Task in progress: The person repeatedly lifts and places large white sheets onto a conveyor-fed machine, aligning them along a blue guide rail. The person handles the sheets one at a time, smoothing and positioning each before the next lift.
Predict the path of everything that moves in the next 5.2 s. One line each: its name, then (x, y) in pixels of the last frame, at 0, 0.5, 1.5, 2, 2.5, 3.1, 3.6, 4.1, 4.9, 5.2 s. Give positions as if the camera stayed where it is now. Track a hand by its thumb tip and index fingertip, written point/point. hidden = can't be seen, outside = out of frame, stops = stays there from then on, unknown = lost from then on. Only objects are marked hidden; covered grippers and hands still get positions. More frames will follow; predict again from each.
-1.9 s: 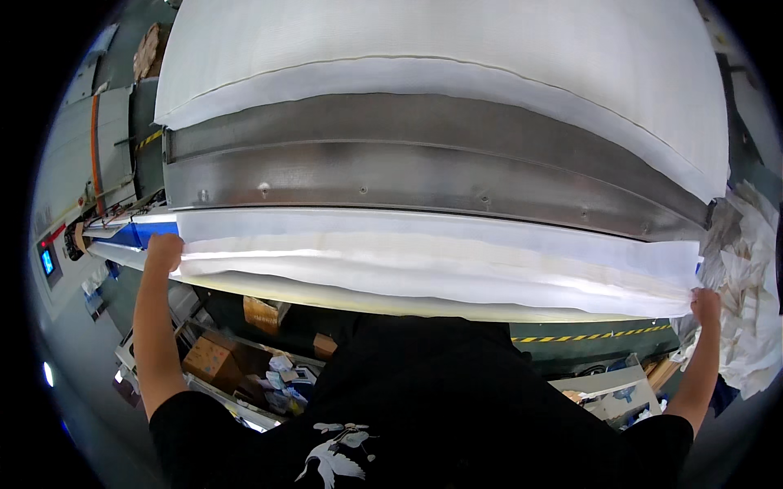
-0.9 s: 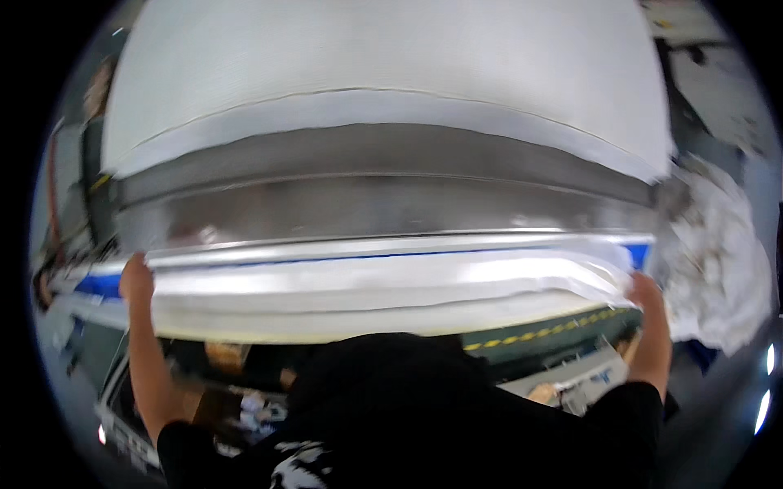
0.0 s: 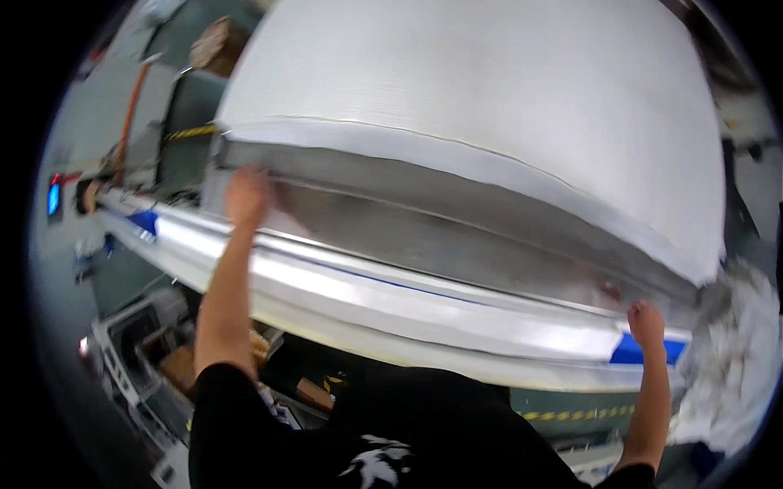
folded white sheet bundle: hidden (339, 140) (329, 135) (342, 145) (444, 174) (511, 219) (488, 210) (452, 309) (400, 316) (463, 331)
left hand: (260, 179)/(251, 167) (285, 168)/(277, 154) (247, 131)/(238, 113) (243, 149)/(239, 136) (235, 146)/(243, 130) (215, 139)/(216, 138) (205, 138)/(215, 132) (190, 238)/(199, 237) (188, 244)/(188, 243) (234, 237)/(235, 225)
right hand: (629, 309)/(632, 307) (323, 125)/(331, 121) (266, 95)/(275, 91) (262, 113)/(272, 110) (607, 200)/(608, 215) (695, 279)/(696, 273) (718, 297)/(717, 284) (697, 358)/(696, 348) (667, 372)/(667, 373) (661, 379)/(664, 375)

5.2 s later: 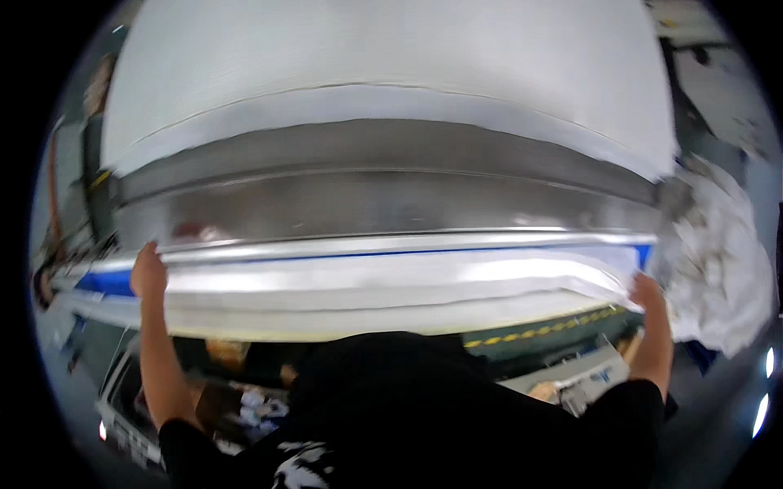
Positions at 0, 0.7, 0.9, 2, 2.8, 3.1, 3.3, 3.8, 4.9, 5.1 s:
folded white sheet bundle: hidden hidden hidden (182, 132) (179, 135) (178, 139) (183, 145) (247, 123) (398, 113) (372, 96)
left hand: (150, 265)/(148, 254) (156, 225)/(151, 213) (158, 204)/(147, 191) (165, 183)/(150, 170) (128, 165)/(116, 152) (128, 168)/(117, 158) (130, 175)/(119, 166) (119, 189)/(120, 163) (109, 177)/(115, 169) (83, 196)/(89, 183)
right hand: (627, 282)/(629, 277) (615, 257)/(620, 250) (575, 222)/(579, 221) (131, 124)/(136, 117) (132, 121)/(137, 115) (129, 122)/(135, 116) (124, 128)/(131, 122) (378, 89)/(402, 97) (660, 191)/(658, 178) (683, 200)/(681, 186)

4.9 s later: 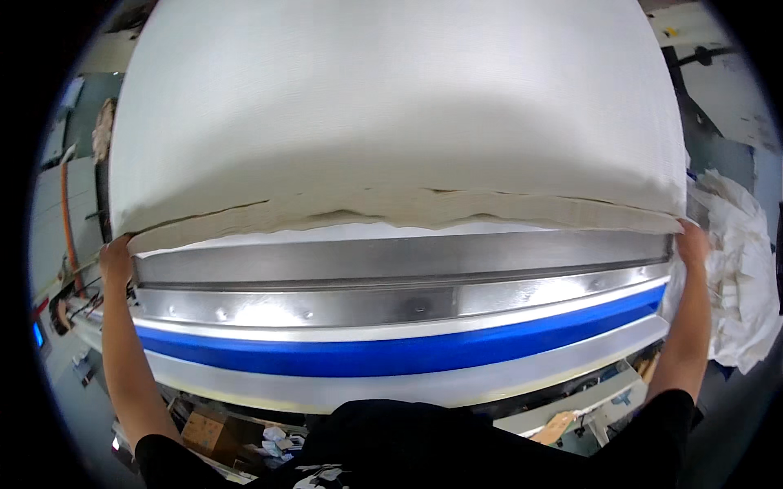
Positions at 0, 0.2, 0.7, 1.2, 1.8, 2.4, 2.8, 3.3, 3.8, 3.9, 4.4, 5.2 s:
folded white sheet bundle: (398, 211) (363, 219) (389, 367) (347, 360) (418, 328) hidden hidden hidden hidden hidden hidden hidden
left hand: (120, 251)/(125, 241) (97, 274)/(101, 260) (154, 363)/(157, 356) (164, 356)/(163, 358) (200, 320)/(197, 309) (203, 338)/(198, 328) (237, 380)/(243, 385) (236, 366)/(240, 374) (232, 361)/(238, 364) (232, 359)/(237, 362) (235, 353)/(239, 352) (234, 351)/(239, 346)
right hand: (680, 232)/(677, 217) (703, 239)/(701, 223) (670, 308)/(668, 302) (651, 311)/(655, 313) (635, 323)/(636, 313) (611, 316)/(617, 315) (563, 336)/(567, 345) (568, 325)/(569, 335) (577, 314)/(579, 323) (579, 310)/(580, 318) (582, 293)/(585, 302) (583, 292)/(584, 300)

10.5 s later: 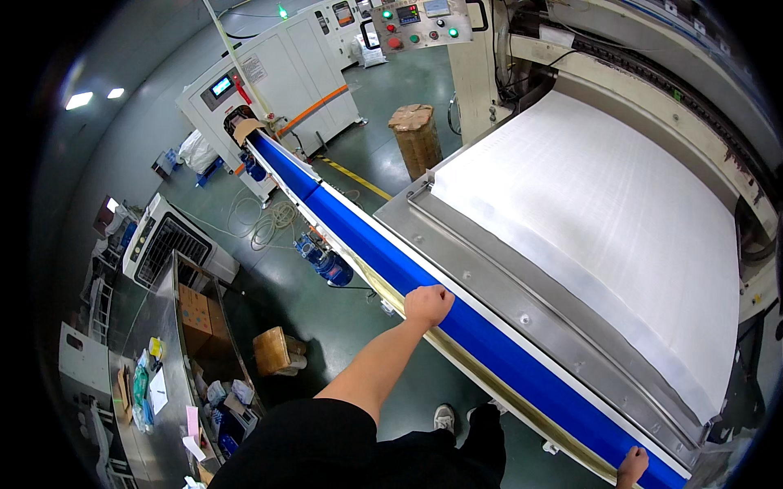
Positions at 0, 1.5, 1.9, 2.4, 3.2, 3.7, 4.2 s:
left hand: (446, 293)/(443, 299) (442, 293)/(437, 298) (438, 296)/(430, 305) (437, 307)/(428, 313) (459, 289)/(454, 292) (462, 244)/(460, 228) (462, 244)/(459, 228)
right hand: (638, 447)/(634, 458) (632, 449)/(629, 458) (625, 454)/(621, 462) (615, 460)/(615, 464) (561, 382)/(563, 384) (479, 208)/(481, 208) (463, 185)/(466, 189)

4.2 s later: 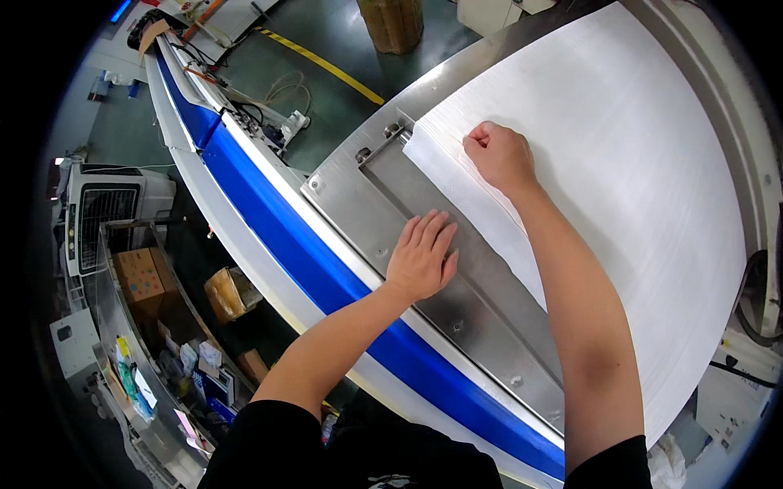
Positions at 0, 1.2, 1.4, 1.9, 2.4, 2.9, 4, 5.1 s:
folded white sheet bundle: (514, 232) (517, 259) (542, 291) (579, 359) (573, 369) (596, 373) (453, 400) (376, 329)
left hand: (452, 253)/(453, 225) (413, 179)/(425, 159) (398, 172)/(425, 151) (390, 127)/(397, 125) (361, 113)/(356, 115) (377, 120)/(386, 120) (284, 208)/(285, 194) (442, 227)/(443, 204)
right hand: (471, 140)/(475, 143) (500, 217)/(504, 216) (573, 319)/(573, 319) (638, 419)/(628, 424) (629, 445)/(632, 442) (640, 470)/(645, 461) outside (570, 401)/(570, 398)

